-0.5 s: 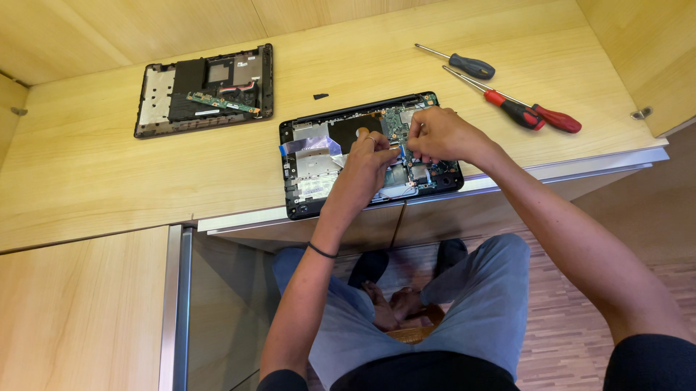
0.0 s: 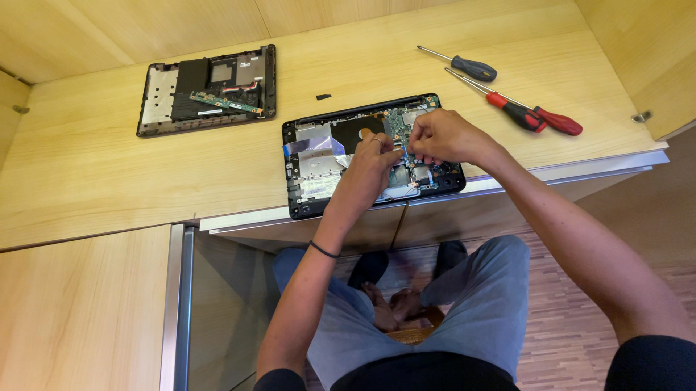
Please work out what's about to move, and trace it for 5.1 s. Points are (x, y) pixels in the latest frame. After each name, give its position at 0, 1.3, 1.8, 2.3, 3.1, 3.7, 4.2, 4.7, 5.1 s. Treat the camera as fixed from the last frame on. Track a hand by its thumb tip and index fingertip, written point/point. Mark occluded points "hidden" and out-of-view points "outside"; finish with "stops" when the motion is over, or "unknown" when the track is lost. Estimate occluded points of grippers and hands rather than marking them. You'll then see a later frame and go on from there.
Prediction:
narrow green circuit board: (226, 103) (226, 103) (226, 103) (226, 103) (226, 103) (207, 97) (259, 126) (250, 147) (282, 128)
silver ribbon cable with blue tip: (316, 146) (335, 156) (331, 151) (326, 149) (307, 149) (305, 142) (299, 148) hidden hidden
left hand: (396, 158)/(404, 156) (329, 158)/(339, 144) (315, 141)/(334, 136) (319, 143)/(322, 135) (244, 134)/(242, 113) (225, 108)/(224, 102) (254, 136)/(259, 113) (226, 140)/(197, 98) (281, 140)/(281, 124)
right hand: (414, 149)/(414, 149) (375, 157)/(370, 158) (388, 164)/(359, 170) (379, 164)/(341, 166) (320, 166)/(323, 150) (303, 139)/(300, 137) (262, 114)/(262, 106) (273, 181)/(273, 162) (289, 171)/(298, 155)

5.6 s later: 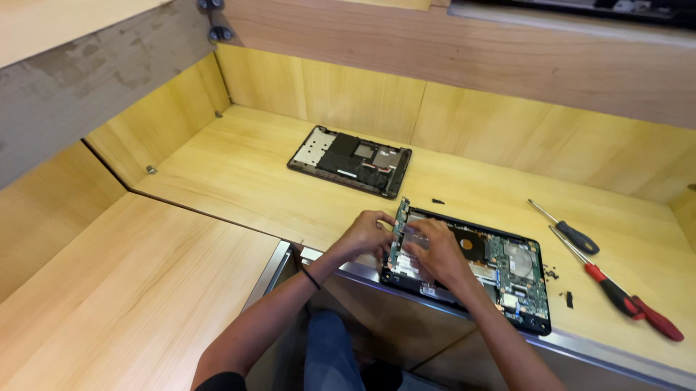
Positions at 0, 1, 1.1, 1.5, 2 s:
narrow green circuit board: (398, 232) (397, 224) (400, 223) (402, 220) (401, 202)
left hand: (394, 239)/(395, 224) (395, 230)/(394, 215) (397, 231)/(396, 216) (397, 229)/(400, 212) (388, 213)/(398, 201)
right hand: (406, 246)/(406, 226) (407, 232)/(410, 212) (408, 228)/(410, 212) (407, 227)/(410, 214) (410, 225)/(416, 213)

